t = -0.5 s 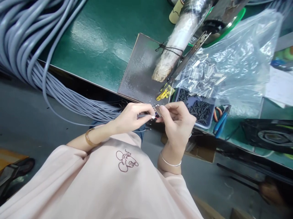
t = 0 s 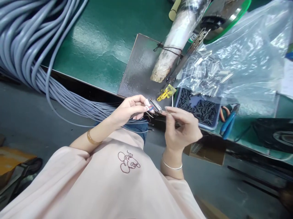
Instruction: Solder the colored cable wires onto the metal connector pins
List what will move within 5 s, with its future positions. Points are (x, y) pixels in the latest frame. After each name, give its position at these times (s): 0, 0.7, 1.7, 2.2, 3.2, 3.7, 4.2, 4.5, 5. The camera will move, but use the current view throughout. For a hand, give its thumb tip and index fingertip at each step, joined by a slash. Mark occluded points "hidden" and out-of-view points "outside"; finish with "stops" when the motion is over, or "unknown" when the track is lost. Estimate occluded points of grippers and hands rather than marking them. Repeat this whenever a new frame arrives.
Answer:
metal multi-pin connector: (156, 106) (148, 109) (159, 91) (158, 93) (157, 93) (155, 122) (157, 107) (157, 102) (160, 103)
gray cable with colored wires: (148, 109) (142, 112) (151, 96) (150, 97) (149, 99) (146, 125) (148, 111) (147, 106) (151, 108)
thin solder wire: (173, 101) (165, 103) hidden hidden hidden hidden hidden (170, 99) (169, 100)
small black heat-shrink sleeve: hidden hidden hidden hidden hidden hidden (202, 103) (161, 112) (157, 112)
left hand: (151, 111)/(146, 107) (141, 111)/(136, 113) (158, 94)/(151, 96) (157, 97)/(150, 99) (154, 98)/(150, 102) (145, 127)/(151, 127) (148, 114)/(150, 111) (148, 110)/(149, 106) (151, 112)/(153, 109)
right hand: (166, 113)/(168, 113) (150, 118)/(152, 121) (160, 101)/(163, 106) (160, 103)/(163, 107) (158, 101)/(161, 106) unknown

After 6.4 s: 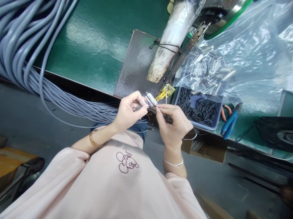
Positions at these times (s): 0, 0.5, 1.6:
metal multi-pin connector: (152, 100) (152, 100) (157, 90)
gray cable with colored wires: (144, 105) (146, 103) (150, 92)
left hand: (148, 108)/(141, 106) (150, 107)/(141, 106) (153, 94)/(145, 94)
right hand: (156, 109)/(157, 113) (157, 108)/(159, 111) (162, 100)/(164, 103)

